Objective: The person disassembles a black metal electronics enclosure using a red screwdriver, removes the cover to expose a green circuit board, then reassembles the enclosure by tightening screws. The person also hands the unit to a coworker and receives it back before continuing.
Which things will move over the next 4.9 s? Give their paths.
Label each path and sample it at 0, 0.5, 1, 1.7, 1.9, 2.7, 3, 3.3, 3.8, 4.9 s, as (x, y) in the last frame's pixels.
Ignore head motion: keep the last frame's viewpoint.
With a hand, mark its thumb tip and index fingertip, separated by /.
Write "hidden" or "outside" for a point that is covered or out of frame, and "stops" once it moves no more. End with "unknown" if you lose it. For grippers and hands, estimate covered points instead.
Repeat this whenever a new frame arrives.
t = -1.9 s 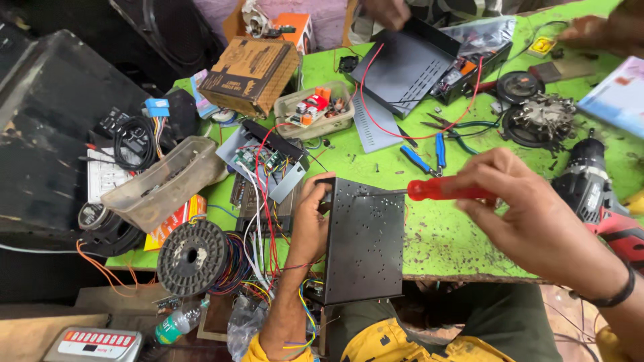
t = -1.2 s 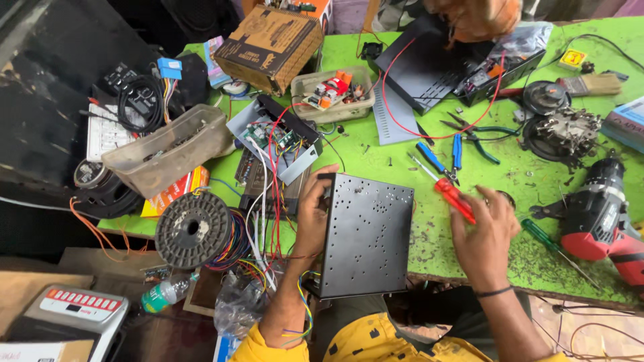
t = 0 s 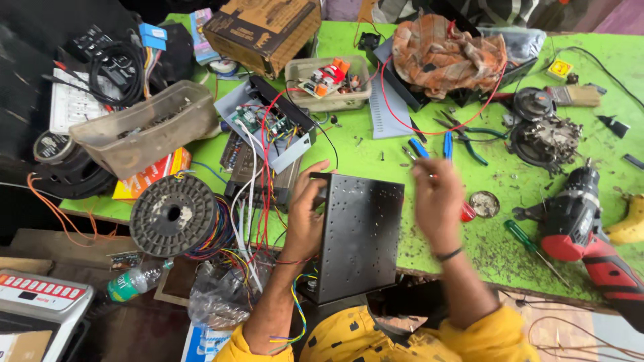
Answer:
black perforated metal enclosure: (359, 237) (354, 241) (355, 237) (356, 229) (357, 230) (355, 219) (357, 220) (357, 221) (356, 224) (355, 226)
red-handled screwdriver: (465, 211) (465, 211) (509, 175) (495, 213) (490, 214) (487, 188) (482, 191) (478, 191) (471, 189) (511, 195)
left hand: (341, 203)/(332, 187) (334, 201)/(327, 185) (339, 202)/(324, 175) (341, 191)/(337, 174) (336, 191)/(336, 172) (346, 183)/(342, 168) (352, 186)/(345, 170) (351, 188)/(344, 169) (345, 188)/(340, 168) (337, 193)/(334, 167)
right hand: (415, 171)/(415, 167) (473, 176)/(476, 173) (471, 197)/(477, 188) (493, 231)/(510, 219) (489, 232)/(507, 222) (484, 205)/(477, 184) (484, 198)/(482, 186) (484, 198)/(478, 194) (478, 185)/(485, 166) (500, 216)/(510, 209)

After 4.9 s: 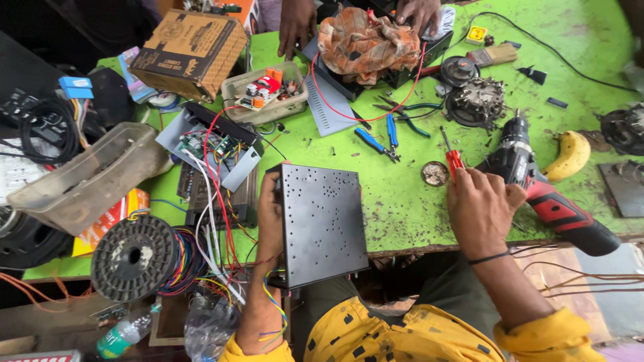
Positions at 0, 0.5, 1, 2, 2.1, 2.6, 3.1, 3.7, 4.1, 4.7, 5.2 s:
black perforated metal enclosure: (323, 224) (326, 228) (329, 226) (326, 229) (326, 230) (327, 235) (330, 232) (329, 230) (338, 227) (351, 224) (336, 235)
left hand: (299, 196)/(290, 173) (291, 199)/(287, 177) (304, 199)/(293, 175) (300, 200)/(288, 176) (301, 202)/(288, 175) (296, 206)/(288, 193) (280, 203)/(278, 197) (288, 217)/(277, 202) (303, 218)/(289, 201) (323, 215)/(307, 204) (289, 232)/(275, 217)
right hand: (452, 181)/(458, 173) (343, 185)/(354, 185) (346, 183)/(349, 181) (375, 171)/(380, 168) (379, 171)/(384, 167) (357, 183)/(360, 171) (364, 182)/(361, 170) (365, 184)/(368, 195) (375, 184)/(372, 185) (393, 179)/(386, 175) (375, 198)/(370, 189)

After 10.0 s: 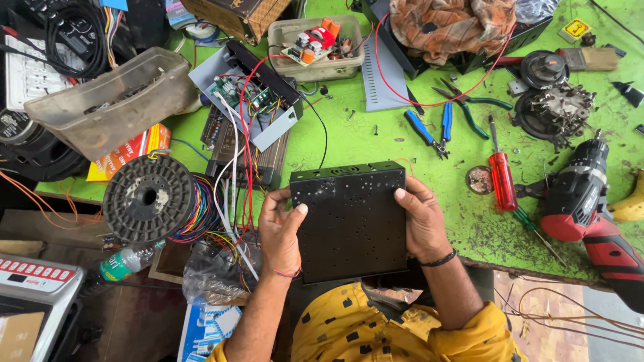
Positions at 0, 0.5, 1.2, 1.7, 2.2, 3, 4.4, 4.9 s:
black perforated metal enclosure: (350, 222) (351, 222) (354, 222) (375, 302) (390, 335) (391, 334) (390, 333) (377, 338)
left hand: (304, 208)/(293, 192) (304, 209)/(295, 191) (312, 206)/(298, 190) (317, 289)/(302, 268) (345, 315)/(329, 299) (344, 321)/(328, 303) (342, 322)/(323, 301) (329, 322)/(309, 292)
right hand: (398, 193)/(392, 175) (398, 193)/(402, 188) (403, 190)/(401, 179) (447, 274)/(446, 255) (460, 305)/(454, 285) (458, 306)/(451, 285) (461, 309)/(451, 287) (446, 312)/(439, 291)

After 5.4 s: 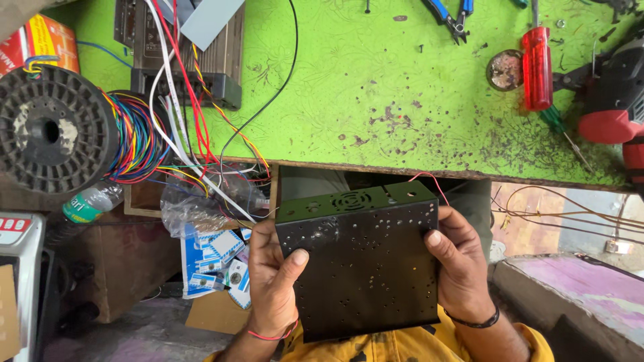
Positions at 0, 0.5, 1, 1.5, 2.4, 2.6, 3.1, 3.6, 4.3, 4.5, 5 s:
left hand: (303, 253)/(284, 219) (302, 252)/(284, 222) (299, 252)/(283, 219) (307, 254)/(285, 223) (310, 251)/(289, 221) (310, 251)/(288, 221) (308, 251)/(289, 222) (311, 250)/(289, 223) (312, 250)/(289, 222) (313, 248)/(292, 221) (314, 245)/(293, 218)

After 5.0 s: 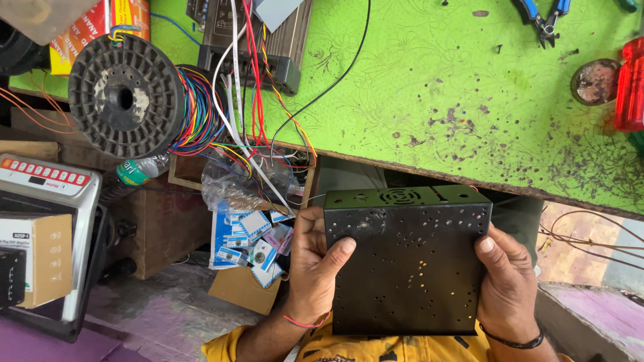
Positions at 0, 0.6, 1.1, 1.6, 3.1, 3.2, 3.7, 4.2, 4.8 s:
left hand: (352, 241)/(333, 210) (352, 242)/(333, 213) (352, 243)/(335, 214) (346, 242)/(331, 201) (340, 244)/(342, 207) (341, 244)/(344, 206) (344, 244)/(349, 207) stops
right hand: (485, 243)/(475, 220) (486, 244)/(475, 225) (486, 246)/(477, 224) (484, 247)/(474, 222) (475, 250)/(471, 235) (477, 251)/(474, 234) (485, 250)/(478, 229) (487, 248)/(480, 230) (492, 246)/(486, 229)

